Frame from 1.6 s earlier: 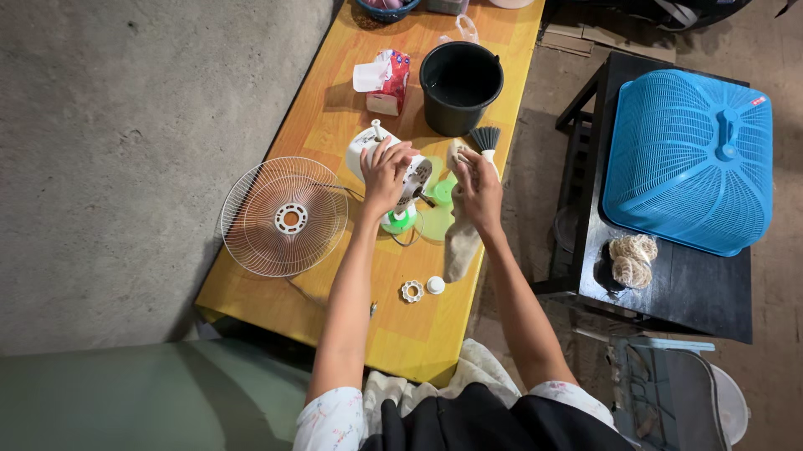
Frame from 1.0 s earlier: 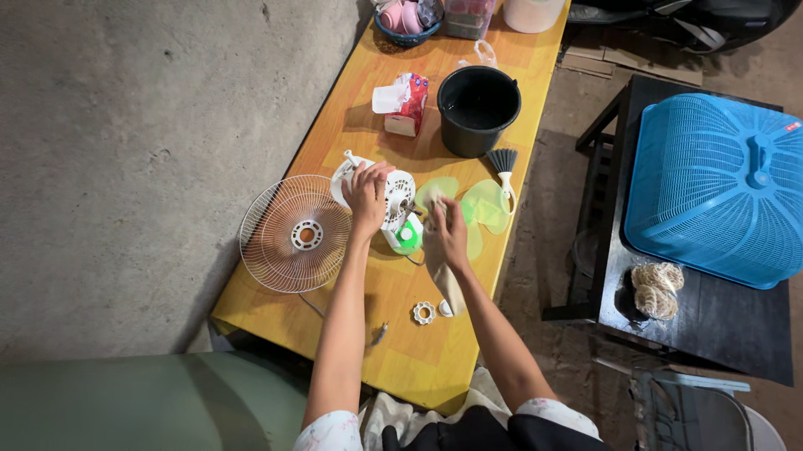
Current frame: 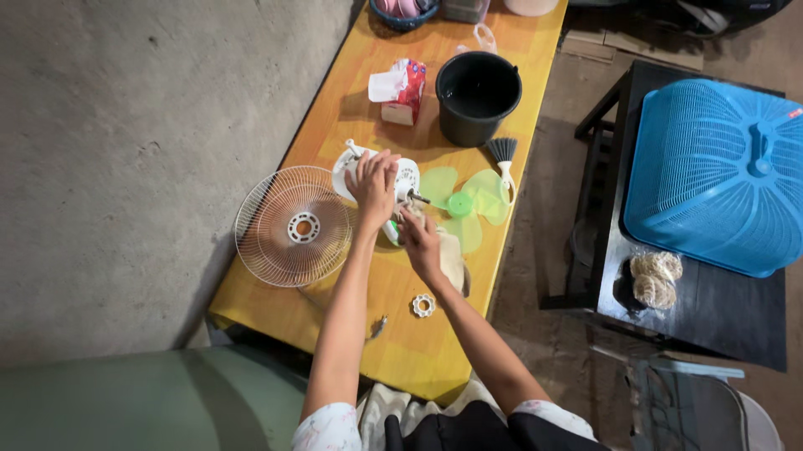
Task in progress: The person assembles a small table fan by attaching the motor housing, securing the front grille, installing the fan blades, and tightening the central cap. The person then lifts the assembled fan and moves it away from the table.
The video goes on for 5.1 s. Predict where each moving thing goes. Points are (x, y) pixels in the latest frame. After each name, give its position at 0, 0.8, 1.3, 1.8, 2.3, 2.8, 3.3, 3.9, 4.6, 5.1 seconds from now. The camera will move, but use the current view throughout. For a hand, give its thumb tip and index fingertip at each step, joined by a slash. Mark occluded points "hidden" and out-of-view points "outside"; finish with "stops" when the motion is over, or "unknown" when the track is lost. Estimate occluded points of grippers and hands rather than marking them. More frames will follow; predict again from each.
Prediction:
white and green fan body: (383, 190) (389, 196) (390, 196) (390, 195) (388, 202) (389, 222) (397, 224) (405, 215) stops
beige cleaning cloth: (439, 244) (437, 237) (431, 227) (424, 227) (423, 214) (417, 230) (435, 235) (434, 217) (450, 207) (449, 226)
left hand: (393, 166)/(397, 158) (393, 165)/(396, 158) (394, 167)/(397, 160) (393, 167)/(398, 161) (356, 187)/(358, 169) (364, 209)/(361, 201) (384, 199)/(392, 190) (379, 180)/(379, 180) (406, 185)/(376, 193) (403, 181)/(378, 192)
right hand: (404, 233)/(404, 215) (413, 239)/(410, 222) (411, 212)/(417, 199) (410, 224)/(422, 216) (410, 204)/(424, 193) (413, 201)/(423, 193) (445, 182)/(448, 173) (413, 234)/(425, 219) (436, 208)/(453, 206) (452, 219)/(468, 209)

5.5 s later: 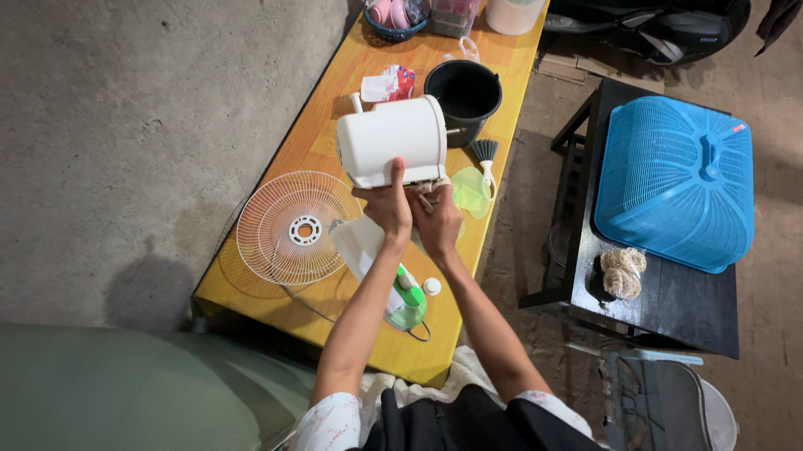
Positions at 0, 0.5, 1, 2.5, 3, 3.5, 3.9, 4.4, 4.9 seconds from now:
white and green fan body: (399, 198) (403, 208) (408, 207) (408, 215) (407, 213) (407, 213) (406, 215) (405, 206) (404, 204)
beige cleaning cloth: (429, 194) (445, 233) (432, 222) (452, 222) (435, 227) (439, 229) (439, 218) (432, 234) (429, 213)
left hand: (399, 161)/(369, 179) (368, 155)/(390, 159) (366, 161)/(403, 156) (342, 169)/(388, 154) (345, 163)/(390, 152) (347, 163)/(393, 157) (347, 163)/(393, 159) (344, 160)/(387, 152) (335, 164)/(378, 149)
right hand: (411, 196)/(433, 193) (463, 200)/(467, 193) (450, 197)/(443, 205) (467, 197)/(454, 194) (435, 217)/(433, 196) (439, 217)/(436, 198) (439, 208)/(439, 193) (429, 236)/(430, 223) (418, 223)/(428, 219)

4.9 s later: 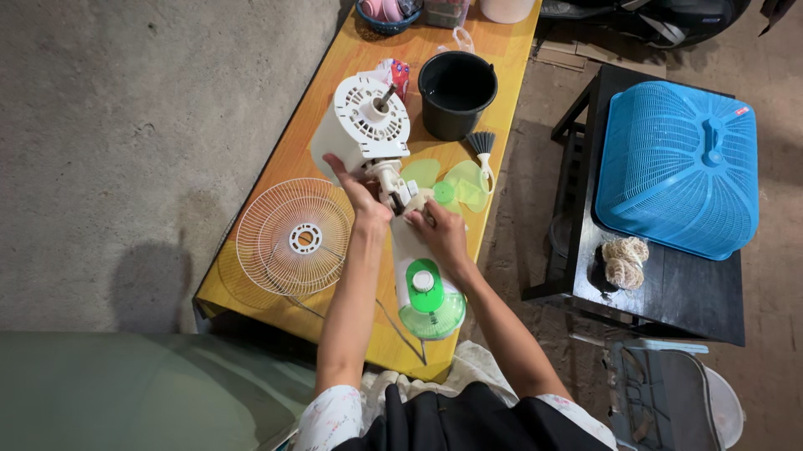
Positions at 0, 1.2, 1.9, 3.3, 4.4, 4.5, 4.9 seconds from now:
white and green fan body: (397, 198) (421, 181) (404, 167) (358, 164) (359, 154) (361, 155) (364, 143)
beige cleaning cloth: (422, 205) (433, 218) (450, 188) (408, 195) (391, 238) (394, 238) (417, 225)
left hand: (324, 160)/(368, 143) (413, 192)/(410, 175) (407, 177)/(406, 162) (358, 174)/(363, 159) (380, 172)/(342, 148) (384, 173)/(344, 149) (385, 156)/(353, 136)
right hand: (410, 216)/(421, 212) (422, 190)/(419, 186) (449, 168)/(462, 155) (411, 195)/(403, 196) (387, 241)/(390, 221) (394, 227)/(404, 220) (411, 265)/(431, 249)

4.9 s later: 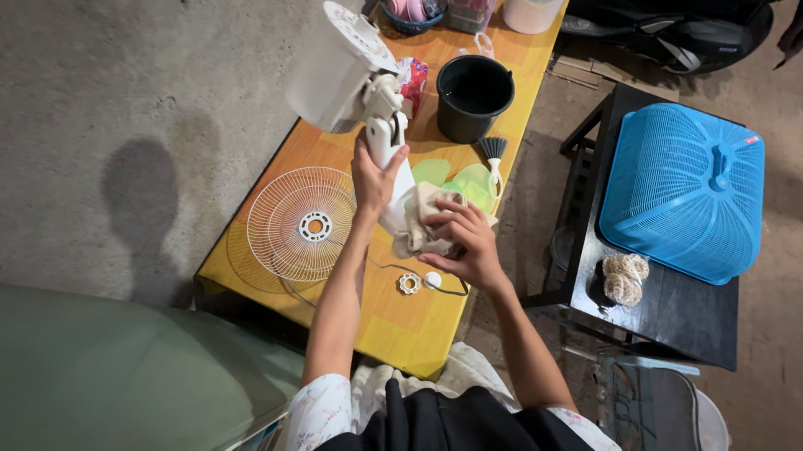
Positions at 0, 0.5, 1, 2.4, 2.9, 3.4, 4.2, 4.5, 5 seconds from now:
white and green fan body: (385, 135) (374, 146) (380, 159) (383, 163) (394, 171) (383, 168) (380, 139) (384, 151) (404, 173)
beige cleaning cloth: (434, 219) (435, 232) (471, 188) (420, 202) (463, 188) (481, 189) (419, 209) (437, 230) (417, 213)
left hand: (405, 150)/(374, 127) (389, 153)/(375, 139) (393, 164)/(386, 159) (380, 159)/(394, 155) (393, 163)/(405, 161) (393, 173)/(388, 166) (404, 158)/(364, 135) (402, 170)/(369, 137) (410, 196)/(388, 158)
right hand: (425, 257)/(445, 243) (452, 255)/(455, 223) (494, 179)/(466, 176) (405, 228)/(399, 212) (445, 190)/(455, 173) (489, 193)/(477, 185) (404, 247)/(396, 211) (446, 218)/(445, 210) (415, 194)/(407, 189)

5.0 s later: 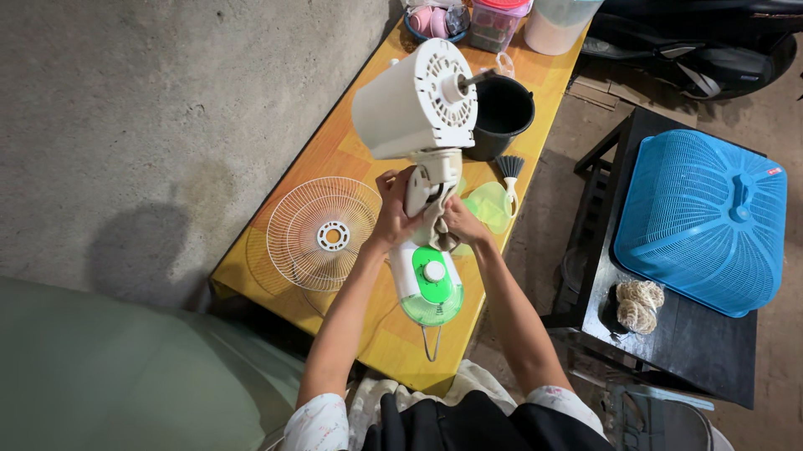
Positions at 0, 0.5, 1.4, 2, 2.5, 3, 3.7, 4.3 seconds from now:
white and green fan body: (429, 185) (413, 183) (378, 202) (384, 212) (392, 252) (392, 269) (389, 273) (379, 265)
left hand: (434, 209)/(415, 170) (420, 195)/(402, 166) (398, 207)/(365, 184) (402, 226)/(379, 197) (414, 267)/(388, 236) (374, 266)/(384, 251) (380, 241)/(353, 225) (358, 230)/(338, 219)
right hand: (436, 206)/(428, 200) (413, 205)/(415, 193) (421, 209)/(426, 206) (403, 205)/(396, 183) (406, 257)/(405, 236) (402, 277)/(401, 261) (390, 283)/(391, 268) (383, 230)/(380, 229)

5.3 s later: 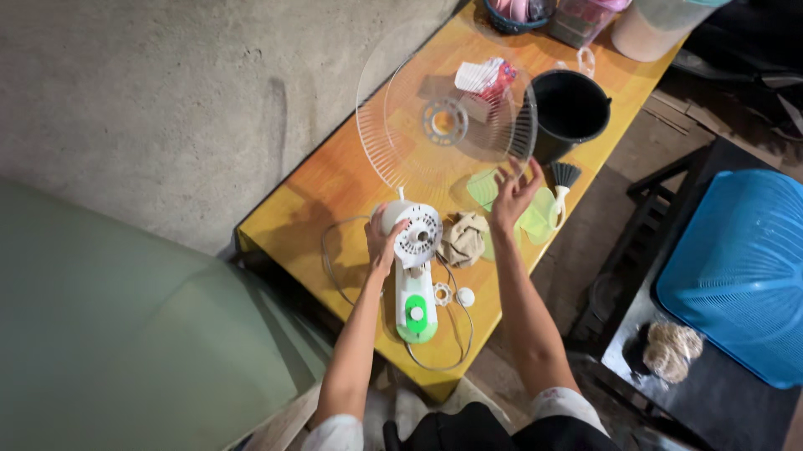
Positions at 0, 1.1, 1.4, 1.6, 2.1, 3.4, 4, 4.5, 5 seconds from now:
white wire fan grille: (444, 115) (423, 229) (430, 230) (426, 234) (432, 237) (432, 234) (426, 233) (423, 228) (431, 229)
left hand: (406, 224)/(386, 207) (435, 246)/(429, 222) (435, 247)/(429, 222) (436, 248)/(429, 223) (437, 251)/(429, 225) (425, 251)/(432, 212) (431, 261)/(424, 213) (428, 252)/(420, 203) (439, 257)/(420, 205)
right hand: (512, 175)/(528, 162) (496, 267)/(499, 245) (497, 274)/(500, 252) (497, 276)/(501, 254) (432, 254)/(445, 228) (435, 242)/(433, 230) (433, 242)/(424, 229) (430, 243)/(427, 229) (437, 238)/(435, 226)

